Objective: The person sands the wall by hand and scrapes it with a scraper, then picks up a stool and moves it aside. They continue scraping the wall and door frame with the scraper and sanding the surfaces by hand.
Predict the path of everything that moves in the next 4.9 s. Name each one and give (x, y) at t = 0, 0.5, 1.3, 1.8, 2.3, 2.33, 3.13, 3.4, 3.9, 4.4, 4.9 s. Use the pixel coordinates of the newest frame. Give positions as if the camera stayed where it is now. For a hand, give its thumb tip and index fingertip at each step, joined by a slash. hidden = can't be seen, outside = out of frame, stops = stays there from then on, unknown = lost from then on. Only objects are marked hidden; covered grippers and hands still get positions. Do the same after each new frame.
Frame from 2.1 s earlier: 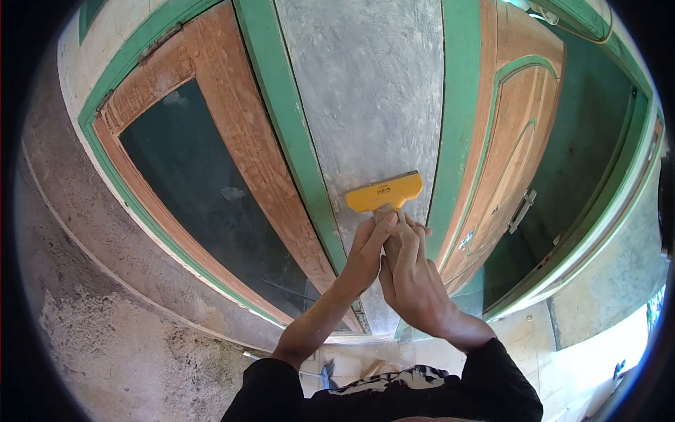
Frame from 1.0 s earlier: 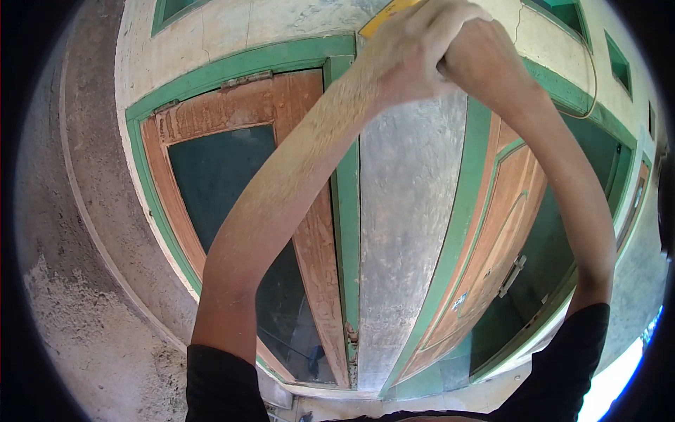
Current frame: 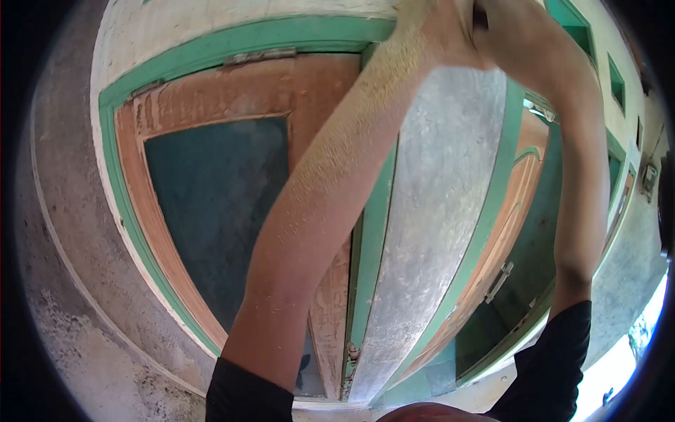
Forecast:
left hand: (504, 35)/outside (503, 46)/(500, 1) (499, 49)/(502, 3) (510, 55)/(503, 2) (502, 36)/outside (502, 32)/outside (508, 31)/outside (510, 32)/outside (491, 6)/outside (472, 11)/outside (471, 16)/outside
right hand: (488, 16)/(494, 25) (479, 17)/(480, 29) (479, 13)/(492, 30) (481, 15)/(491, 35) (491, 18)/(498, 31) (492, 11)/(499, 22) (493, 17)/(502, 23) (503, 27)/(508, 24) (484, 9)/(489, 6) outside outside

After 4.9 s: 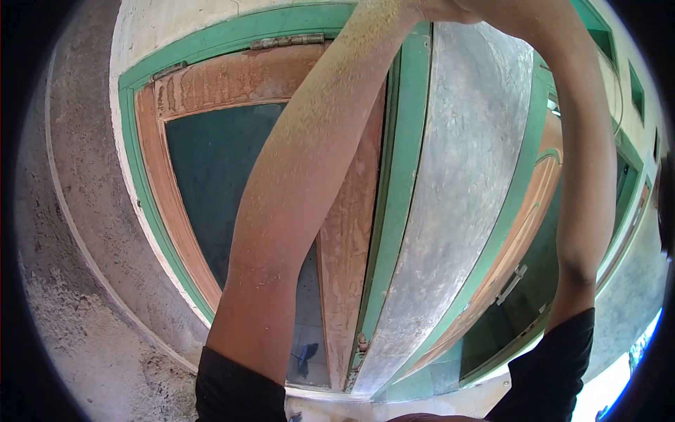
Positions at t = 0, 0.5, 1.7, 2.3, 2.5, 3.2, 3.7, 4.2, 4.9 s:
left hand: (499, 12)/outside outside outside outside outside (461, 2)/outside outside (477, 11)/outside outside

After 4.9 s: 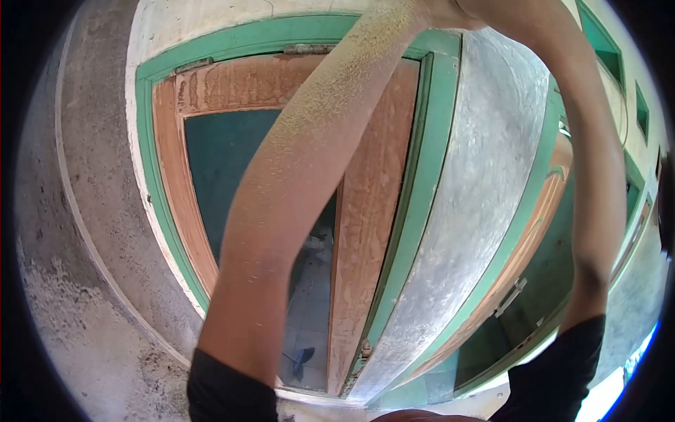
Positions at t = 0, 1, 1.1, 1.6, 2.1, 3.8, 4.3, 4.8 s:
yellow scraper: hidden (465, 32) (470, 117) (368, 385) (371, 398) outside outside outside
piece of sandpaper: hidden hidden hidden (383, 392) (383, 402) outside hidden hidden
left hand: (500, 20)/outside (482, 116)/(504, 62) (486, 206)/(519, 165) (359, 385)/(349, 364) (366, 394)/(357, 386) outside outside outside
right hand: outside (476, 86)/(479, 81) (486, 205)/(485, 195) (382, 399)/(381, 382) (382, 410)/(375, 402) outside outside outside

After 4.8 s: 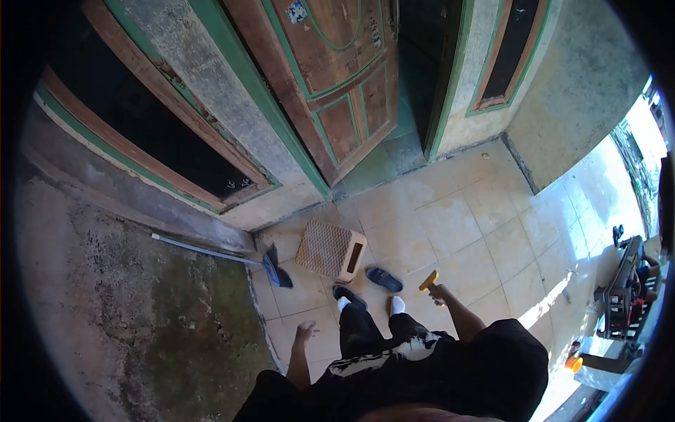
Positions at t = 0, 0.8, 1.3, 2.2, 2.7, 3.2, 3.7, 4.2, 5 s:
yellow scraper: (430, 283) (391, 274) (337, 263) (353, 251) (386, 249) (421, 257) (356, 224) (342, 227) (304, 246)
beige plastic stool: (330, 251) (330, 251) (330, 251) (330, 251) (330, 251) (330, 251) (330, 251) (321, 255) (277, 259)
left hand: (315, 321)/(316, 320) (323, 361)/(325, 361) (282, 319)/(284, 320) (289, 333)/(295, 333) (285, 307)/(286, 310) (291, 297)/(292, 301) (307, 273)/(298, 272) (308, 270)/(296, 265) (271, 275)/(265, 270)
right hand: (425, 286)/(428, 297) (386, 278)/(397, 285) (333, 271)/(345, 272) (355, 262)/(360, 260) (382, 260)/(385, 265) (415, 267)/(418, 270) (352, 233)/(357, 236) (338, 238)/(343, 240) (300, 255)/(307, 255)

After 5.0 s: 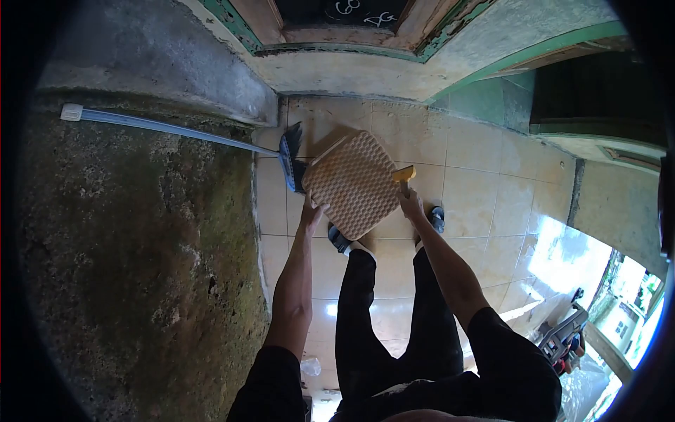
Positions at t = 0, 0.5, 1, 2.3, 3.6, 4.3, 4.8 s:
yellow scraper: (404, 176) (387, 222) (434, 240) (487, 81) hidden hidden hidden
left hand: (328, 204)/(310, 185) (321, 277)/(312, 264) (313, 329)/(309, 314) (172, 290)/(182, 271) unknown
right hand: (395, 189)/(400, 190) (382, 240)/(383, 230) (430, 260)/(429, 254) (483, 87)/(486, 124) unknown

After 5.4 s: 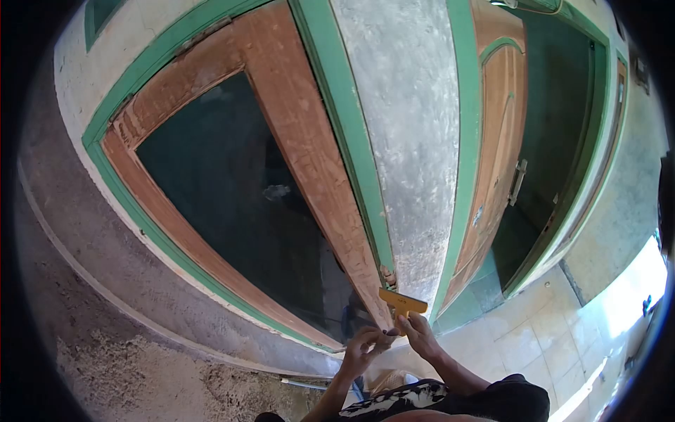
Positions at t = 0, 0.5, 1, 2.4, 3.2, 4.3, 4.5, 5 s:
yellow scraper: (402, 305) (418, 301) (406, 307) (413, 307) (395, 306) (389, 306) (398, 303) (385, 237)
piece of sandpaper: (386, 337) (399, 332) (400, 327) (419, 323) (404, 324) (399, 323) (404, 319) (398, 263)
left hand: (386, 346)/(383, 335) (405, 341)/(403, 331) (400, 337)/(398, 327) (424, 327)/(423, 318) (411, 329)/(401, 316) (401, 326)/(390, 313) (401, 317)/(390, 306) (386, 268)/(375, 249)
right hand: (399, 317)/(392, 317) (407, 315)/(400, 315) (395, 331)/(401, 325) (421, 327)/(426, 317) (414, 331)/(415, 320) (395, 338)/(406, 314) (397, 329)/(406, 313) (391, 276)/(391, 270)

